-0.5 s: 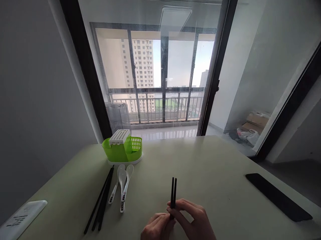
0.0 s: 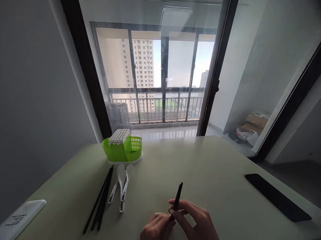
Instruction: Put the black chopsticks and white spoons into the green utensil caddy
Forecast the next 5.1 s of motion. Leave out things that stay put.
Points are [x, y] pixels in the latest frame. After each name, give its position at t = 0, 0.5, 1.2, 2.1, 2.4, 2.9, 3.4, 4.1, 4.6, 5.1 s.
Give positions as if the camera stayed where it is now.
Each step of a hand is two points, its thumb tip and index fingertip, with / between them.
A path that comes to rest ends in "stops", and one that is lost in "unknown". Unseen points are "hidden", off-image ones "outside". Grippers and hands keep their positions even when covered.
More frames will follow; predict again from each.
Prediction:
pair of black chopsticks: [176, 205] [172, 191] [164, 191] [164, 193] [163, 193] [163, 193] [163, 193] [166, 189] [167, 193] [169, 194]
bunch of black chopsticks: [102, 198] [102, 198] [102, 198] [102, 198] [102, 195] [98, 193] [94, 191] [152, 184] [160, 189] [165, 192]
right hand: [173, 212]/[168, 205] [169, 192]/[171, 201] [159, 183]/[169, 190] [160, 182]/[167, 190] [160, 183]/[168, 190] [160, 183]/[168, 190] [160, 183]/[167, 190] [163, 179]/[170, 187] [165, 182]/[169, 190] [165, 180]/[169, 187]

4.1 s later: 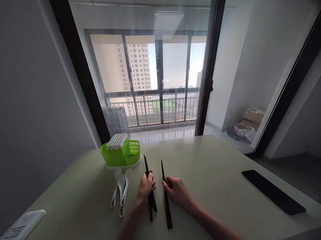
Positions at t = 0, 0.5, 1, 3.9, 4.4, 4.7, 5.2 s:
bunch of black chopsticks: [150, 187] [159, 192] [164, 194] stops
bunch of white spoons: [121, 188] [121, 188] [121, 188] [145, 184] [147, 183] [172, 181] [194, 179]
left hand: [154, 170]/[153, 171] [161, 177]/[157, 168] [158, 173]/[158, 167] [145, 188]/[148, 187] unknown
right hand: [162, 182]/[169, 189] [164, 185]/[168, 192] [165, 183]/[169, 189] [140, 187]/[143, 176] [145, 175]/[147, 172] unknown

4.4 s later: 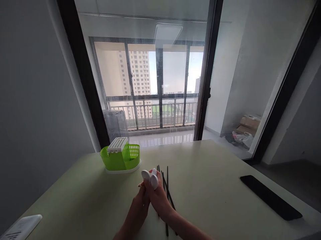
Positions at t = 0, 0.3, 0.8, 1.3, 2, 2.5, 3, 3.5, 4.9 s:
bunch of white spoons: [151, 184] [174, 183] [195, 183] [192, 186] [192, 195] stops
green utensil caddy: [120, 157] [120, 157] [120, 157] [120, 157] [120, 157] [133, 156] [160, 150] [169, 153] [171, 154]

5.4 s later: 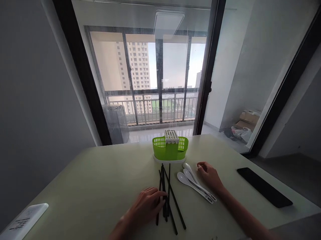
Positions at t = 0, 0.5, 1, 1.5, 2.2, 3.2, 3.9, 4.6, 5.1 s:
pair of black chopsticks: [162, 199] [158, 200] [155, 200] [150, 196] [134, 185] [135, 187] [141, 175] [137, 180] [147, 182]
left hand: [162, 201]/[167, 196] [162, 197]/[161, 200] [157, 194]/[158, 193] [151, 190]/[152, 187] [135, 181]/[134, 183] [136, 182]/[137, 184] [143, 176]/[144, 173] [141, 176]/[142, 183] [149, 181]/[150, 189]
right hand: [199, 165]/[197, 166] [198, 166]/[197, 166] [198, 166]/[196, 167] [198, 166]/[196, 167] [198, 166]/[196, 167] [198, 166]/[196, 167] [198, 166]/[196, 167] [198, 167]/[196, 167] [170, 180]/[164, 170]

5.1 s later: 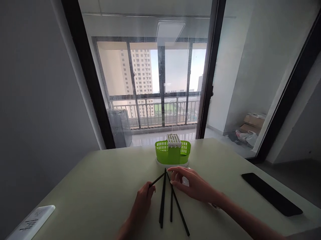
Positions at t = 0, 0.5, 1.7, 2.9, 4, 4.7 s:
pair of black chopsticks: [151, 186] [156, 181] [163, 143] [165, 145] stops
left hand: [153, 185]/[153, 193] [156, 189]/[160, 199] [155, 191]/[154, 182] [154, 194]/[156, 189] [155, 195]/[157, 192] [155, 195]/[158, 192]
right hand: [173, 183]/[167, 173] [155, 167]/[156, 172] [164, 128]/[165, 132] [162, 135]/[163, 133] [179, 213]/[183, 218] unknown

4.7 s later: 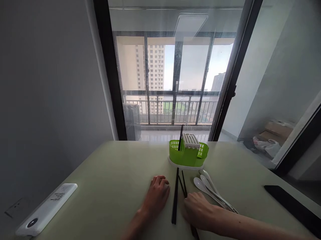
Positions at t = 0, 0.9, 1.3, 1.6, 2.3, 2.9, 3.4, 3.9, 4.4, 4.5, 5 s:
pair of black chopsticks: hidden [188, 201] [182, 200] [181, 200] [179, 199] [176, 189] [177, 172] [176, 166] [174, 173] [172, 174] [175, 173]
left hand: [167, 188]/[170, 186] [175, 185]/[179, 187] [172, 186]/[176, 182] [171, 187]/[174, 192] [174, 191]/[176, 194] [171, 186]/[175, 183] [175, 189]/[177, 188] stops

